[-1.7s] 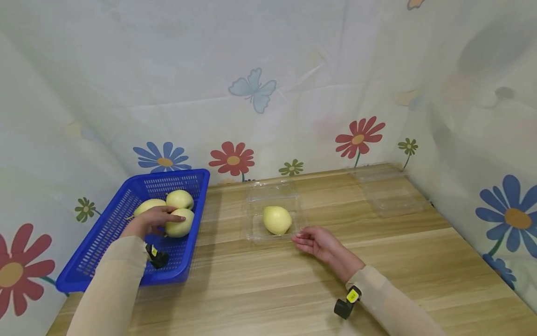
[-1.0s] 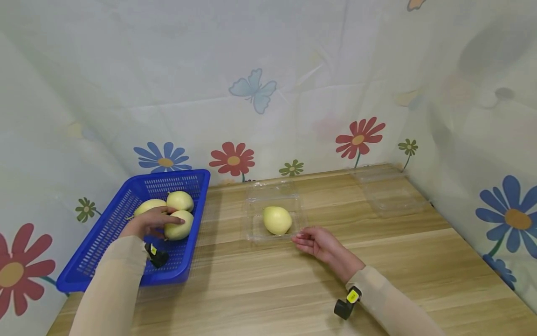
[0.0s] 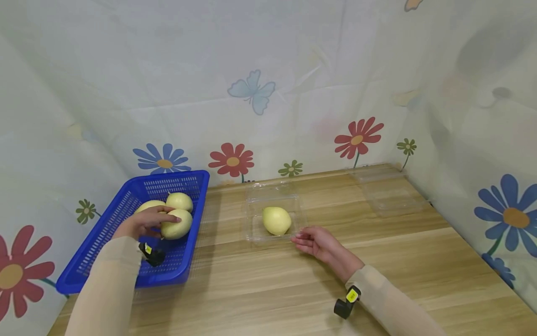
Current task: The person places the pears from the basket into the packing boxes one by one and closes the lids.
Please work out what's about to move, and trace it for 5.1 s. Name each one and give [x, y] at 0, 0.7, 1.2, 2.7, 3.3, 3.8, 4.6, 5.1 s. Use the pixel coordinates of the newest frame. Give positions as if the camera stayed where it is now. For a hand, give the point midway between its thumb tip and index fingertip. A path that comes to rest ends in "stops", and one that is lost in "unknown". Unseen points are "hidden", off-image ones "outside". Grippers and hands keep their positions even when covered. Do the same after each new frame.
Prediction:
round pale yellow pear: [176, 224] [172, 215] [167, 197] [212, 189] [231, 197] [239, 199] [249, 207] [254, 211]
left hand: [174, 214] [167, 205] [161, 189] [203, 181] [221, 188] [229, 191] [240, 199] [247, 203]

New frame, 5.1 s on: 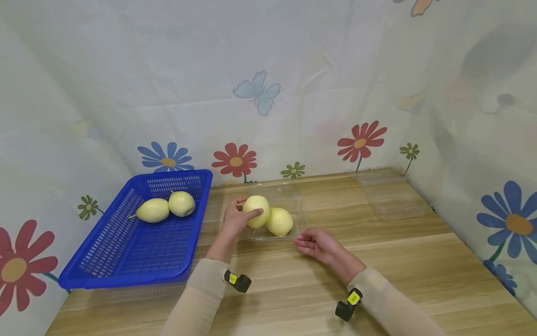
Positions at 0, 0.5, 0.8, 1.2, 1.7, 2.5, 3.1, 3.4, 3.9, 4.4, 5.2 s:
round pale yellow pear: [256, 211] [260, 213] [261, 214] [264, 215] stops
left hand: [250, 203] [254, 204] [257, 205] [261, 208] [262, 209] [258, 212] [251, 211] [252, 213] [246, 217] [241, 237] [238, 239]
right hand: [294, 231] [294, 231] [294, 231] [293, 231] [293, 231] [293, 232] [294, 231] [294, 231] [310, 229] [321, 203] [308, 190]

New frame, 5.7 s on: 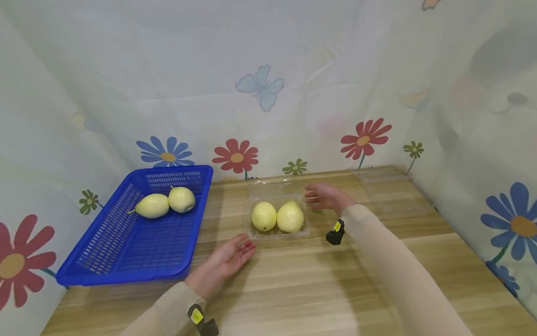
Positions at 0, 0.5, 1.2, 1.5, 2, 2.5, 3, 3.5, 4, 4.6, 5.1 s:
right hand: [300, 188] [296, 191] [292, 192] [292, 188] [292, 186] [292, 188] [293, 190] [298, 194] [300, 195] stops

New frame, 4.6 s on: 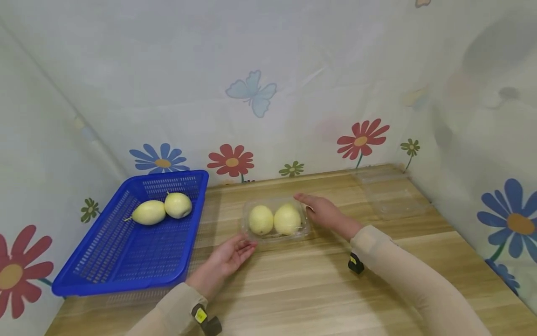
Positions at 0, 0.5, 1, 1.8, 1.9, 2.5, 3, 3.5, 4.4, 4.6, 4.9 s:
right hand: [296, 200] [295, 202] [295, 203] [296, 203] [296, 203] [299, 199] [300, 218] [299, 234] stops

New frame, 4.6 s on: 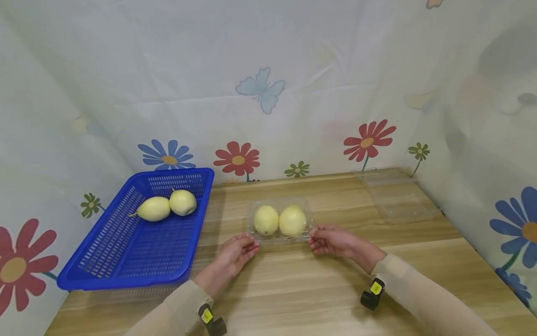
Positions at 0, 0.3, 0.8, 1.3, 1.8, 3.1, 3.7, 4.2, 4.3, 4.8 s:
round pale yellow pear: [267, 220] [267, 220] [266, 219] [261, 217] [250, 210] [231, 196] [228, 194] stops
pale yellow pear: [293, 221] [293, 221] [292, 220] [287, 217] [275, 211] [254, 197] [252, 194] stops
clear plastic clamshell box: [280, 220] [280, 220] [280, 220] [275, 217] [263, 211] [242, 197] [239, 194] stops
left hand: [249, 234] [249, 235] [252, 249] [246, 248] [243, 250] [245, 255] [245, 259] [246, 260] [247, 260] [244, 263]
right hand: [304, 234] [304, 234] [303, 233] [296, 229] [283, 222] [260, 206] [258, 203] stops

